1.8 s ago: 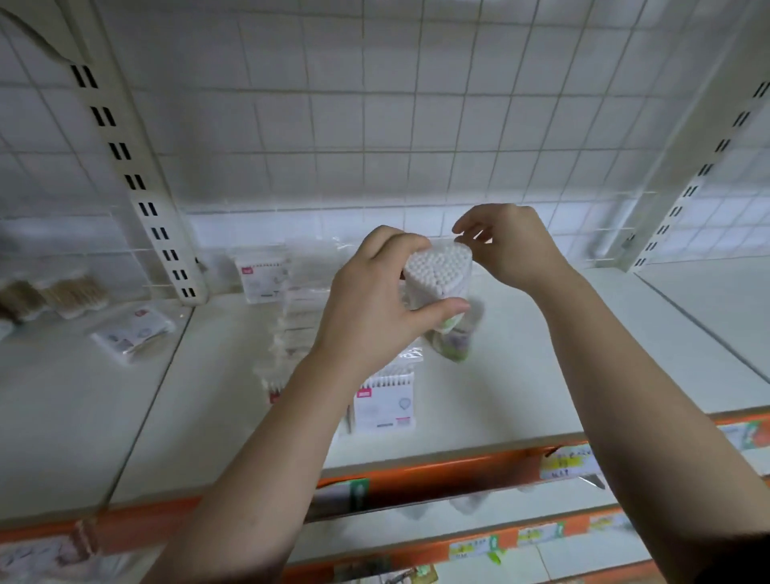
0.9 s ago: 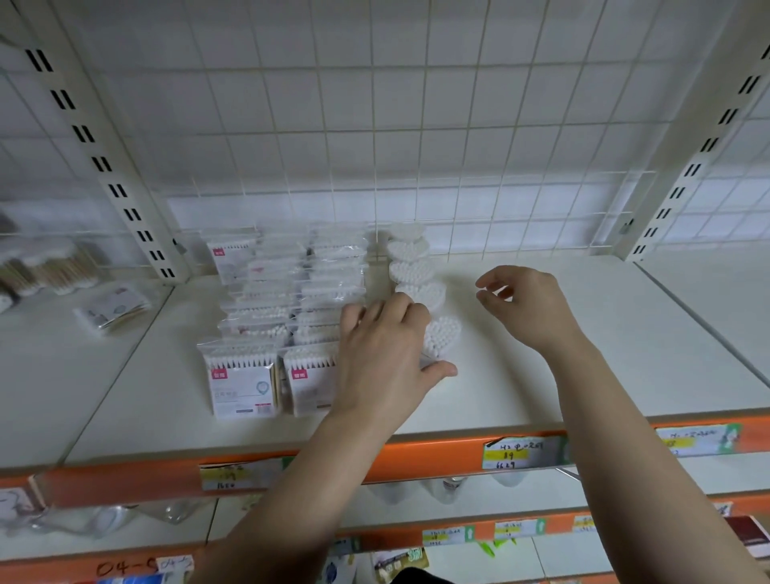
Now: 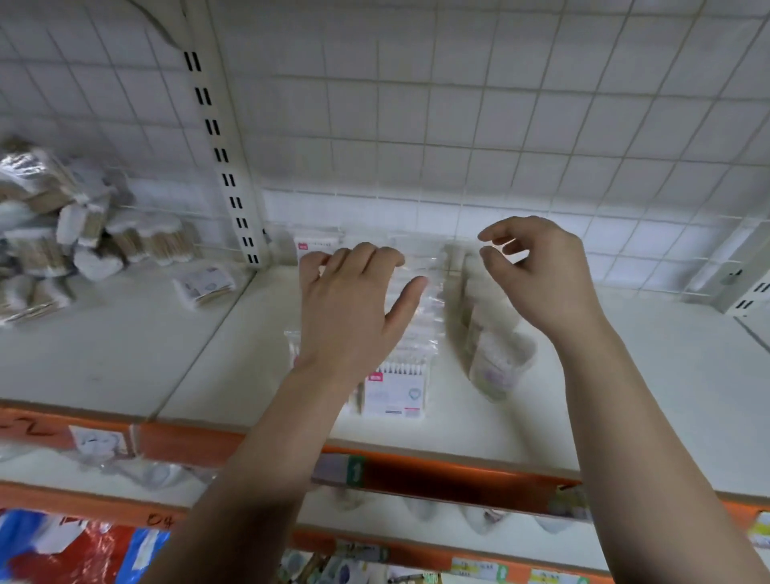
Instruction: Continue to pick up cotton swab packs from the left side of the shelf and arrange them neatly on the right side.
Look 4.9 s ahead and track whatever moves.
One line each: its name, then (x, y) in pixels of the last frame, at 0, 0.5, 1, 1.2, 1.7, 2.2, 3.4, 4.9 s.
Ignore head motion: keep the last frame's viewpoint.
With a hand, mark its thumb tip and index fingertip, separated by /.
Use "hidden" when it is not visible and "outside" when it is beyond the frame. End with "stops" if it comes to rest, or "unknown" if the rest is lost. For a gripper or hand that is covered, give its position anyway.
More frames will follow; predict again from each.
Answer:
flat cotton swab pack with white label: (205, 285) (205, 285) (205, 285) (205, 285) (200, 285) (200, 286) (170, 282) (282, 249)
flat cotton swab pack with white label: hidden (54, 174) (54, 174) (54, 174) (54, 174) (54, 174) (68, 175) (201, 259)
left hand: (417, 274)/(397, 265) (190, 270)/(187, 257) (109, 264)/(117, 255) (128, 257)/(135, 248) (130, 267)/(145, 258) (135, 273)/(149, 264) (74, 181)/(64, 159) (196, 272)/(210, 253)
right hand: (489, 248)/(480, 236) (264, 229)/(263, 214) (192, 269)/(200, 262) (185, 272)/(210, 272) (185, 287)/(215, 254) (190, 281)/(207, 268) (170, 277)/(178, 264) (294, 249)/(303, 229)

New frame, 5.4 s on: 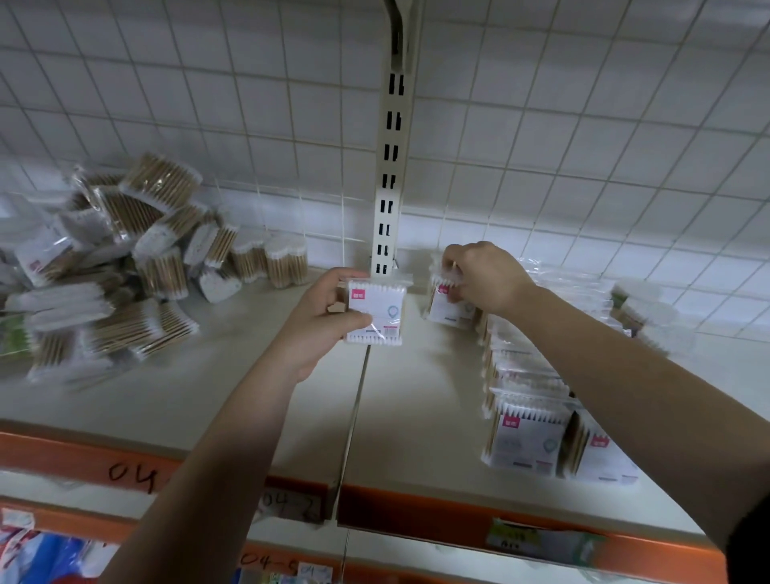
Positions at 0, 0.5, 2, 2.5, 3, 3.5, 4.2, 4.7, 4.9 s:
flat cotton swab pack with white label: (374, 312) (433, 310) (454, 307) stops
heart-shaped cotton swab jar: (286, 263) (286, 263) (286, 263) (286, 263) (280, 280) (284, 282) (297, 289) (319, 294) (320, 295)
heart-shaped cotton swab jar: (249, 258) (249, 258) (249, 258) (249, 258) (249, 258) (249, 258) (259, 255) (266, 253) (271, 252)
left hand: (369, 319)/(369, 278) (421, 319)/(424, 291) (255, 277)/(260, 268) (242, 282)/(248, 272) (233, 282)/(240, 266) (220, 284)/(222, 257) (236, 264)/(252, 232) (231, 262)/(256, 237) (236, 262)/(258, 233)
right hand: (454, 294)/(451, 271) (490, 270)/(483, 257) (321, 274)/(318, 266) (286, 262)/(274, 243) (253, 266)/(290, 250) (263, 281)/(289, 259) (283, 289)/(306, 271) (306, 289)/(327, 269) (308, 290)/(329, 271)

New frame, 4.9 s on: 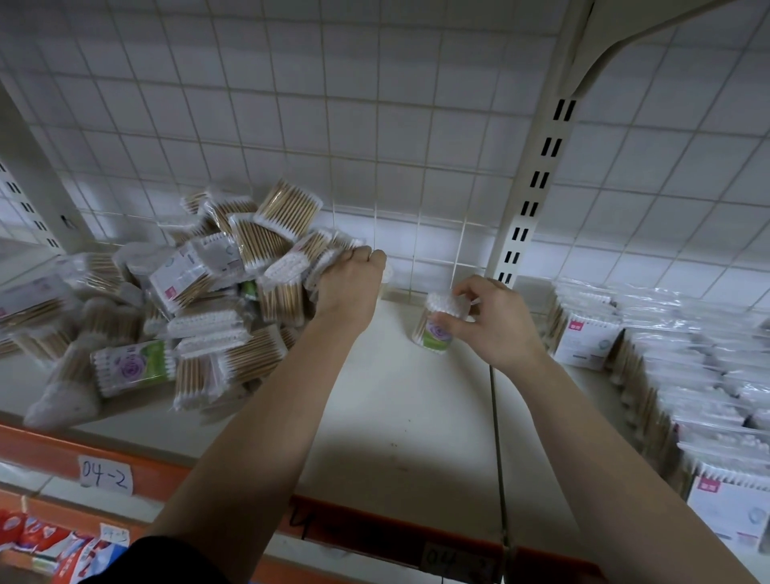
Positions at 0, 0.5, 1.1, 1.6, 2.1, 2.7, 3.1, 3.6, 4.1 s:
heart-shaped cotton swab jar: (438, 323) (452, 323) (449, 323) (504, 305) outside outside outside outside outside
heart-shaped cotton swab jar: (385, 277) (398, 313) (406, 320) (442, 311) (675, 312) outside outside outside outside
left hand: (353, 287)/(373, 258) (422, 307)/(381, 280) (391, 321)/(414, 284) (462, 320)/(450, 283) (741, 308)/(656, 259) outside outside outside outside
right hand: (435, 319)/(452, 299) (443, 324)/(463, 299) (445, 329)/(455, 297) (505, 312)/(517, 269) outside outside outside outside outside

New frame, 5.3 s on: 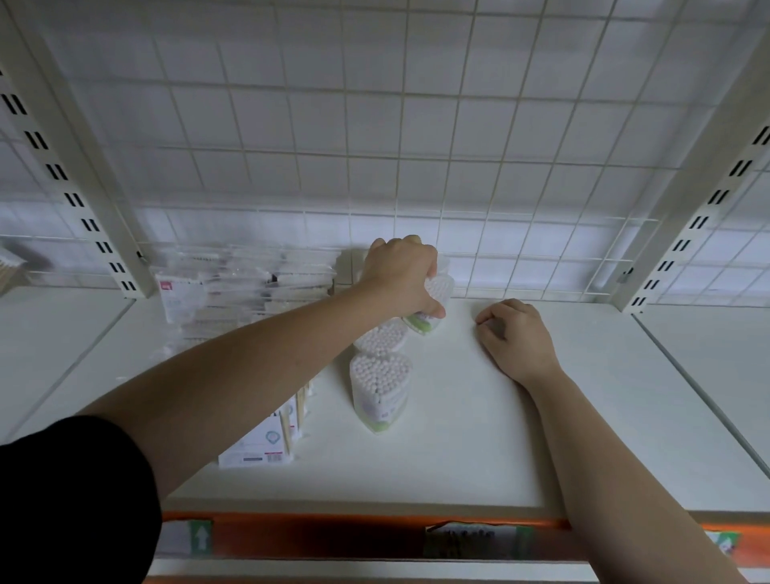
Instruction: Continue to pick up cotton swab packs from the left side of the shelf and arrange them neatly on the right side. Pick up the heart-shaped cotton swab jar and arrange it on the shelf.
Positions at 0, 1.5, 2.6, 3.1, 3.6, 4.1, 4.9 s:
flat cotton swab pack with white label: outside outside outside outside outside outside (72, 307)
left hand: (445, 310)/(431, 270) outside outside outside outside outside outside
right hand: (487, 328)/(478, 323) outside outside outside outside outside (114, 294)/(126, 276)

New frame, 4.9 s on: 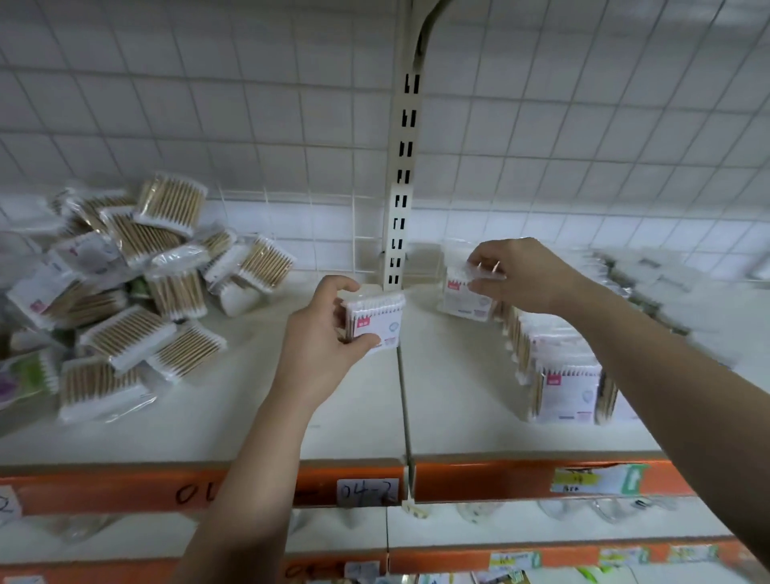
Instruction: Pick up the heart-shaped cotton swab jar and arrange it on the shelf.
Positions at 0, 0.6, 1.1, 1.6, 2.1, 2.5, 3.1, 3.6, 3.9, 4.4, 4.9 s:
flat cotton swab pack with white label: (468, 293) (475, 297) (490, 287) (490, 287) hidden hidden hidden hidden hidden hidden hidden
flat cotton swab pack with white label: (374, 320) (379, 333) (441, 307) (474, 315) stops
flat cotton swab pack with white label: (186, 350) (186, 350) (186, 350) (186, 350) (186, 350) (186, 350) (186, 350) (181, 351) (167, 353) (181, 354) (229, 326)
flat cotton swab pack with white label: (126, 336) (126, 336) (126, 336) (126, 336) (126, 336) (126, 336) (126, 336) (139, 328) (118, 321) (106, 319) (105, 339)
left hand: (376, 339)/(361, 295) (378, 330)/(380, 305) (436, 317)/(429, 296) (470, 330)/(462, 299) (463, 315)/(433, 282) (277, 326)/(269, 304) (126, 357)/(126, 334) (142, 345)/(138, 332) (101, 330)/(100, 336) (74, 330)/(102, 325) (111, 332)/(82, 315)
right hand: (471, 283)/(468, 267) (477, 283)/(474, 279) (504, 271)/(500, 258) (530, 273)/(524, 266) (460, 253)/(452, 247) (316, 273)/(312, 265) (186, 349)/(178, 343) (197, 347)/(196, 336) (186, 356)/(171, 344) (180, 404)/(201, 359) (233, 328)/(215, 302)

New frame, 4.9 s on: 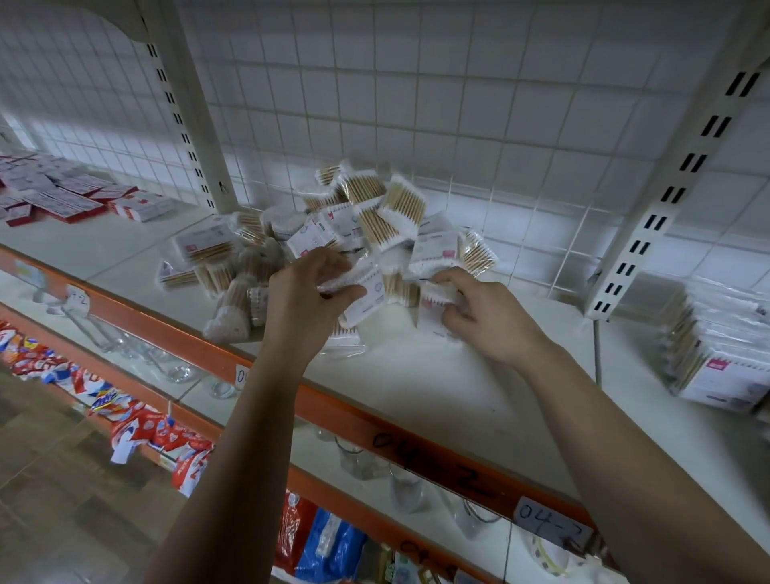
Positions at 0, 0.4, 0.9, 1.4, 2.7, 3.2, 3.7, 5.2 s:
flat cotton swab pack with white label: (439, 308) (524, 358) (711, 389) (746, 403) hidden hidden hidden hidden
flat cotton swab pack with white label: (359, 291) (459, 305) (580, 341) (645, 366) outside outside outside hidden
flat cotton swab pack with white label: (434, 252) (434, 252) (434, 252) (434, 252) (434, 252) (434, 252) (434, 252) (435, 307)
left hand: (362, 287)/(347, 268) (446, 284)/(442, 255) (570, 329)/(572, 308) (629, 357)/(637, 339) (762, 397)/(761, 376) (657, 344)/(648, 322) (464, 327)/(463, 311) (363, 350)/(358, 326)
right hand: (445, 311)/(434, 283) (528, 357)/(544, 339) (731, 384)/(713, 351) outside/(767, 373) outside (743, 309)/(731, 317) (517, 302)/(511, 295) (427, 305)/(431, 284)

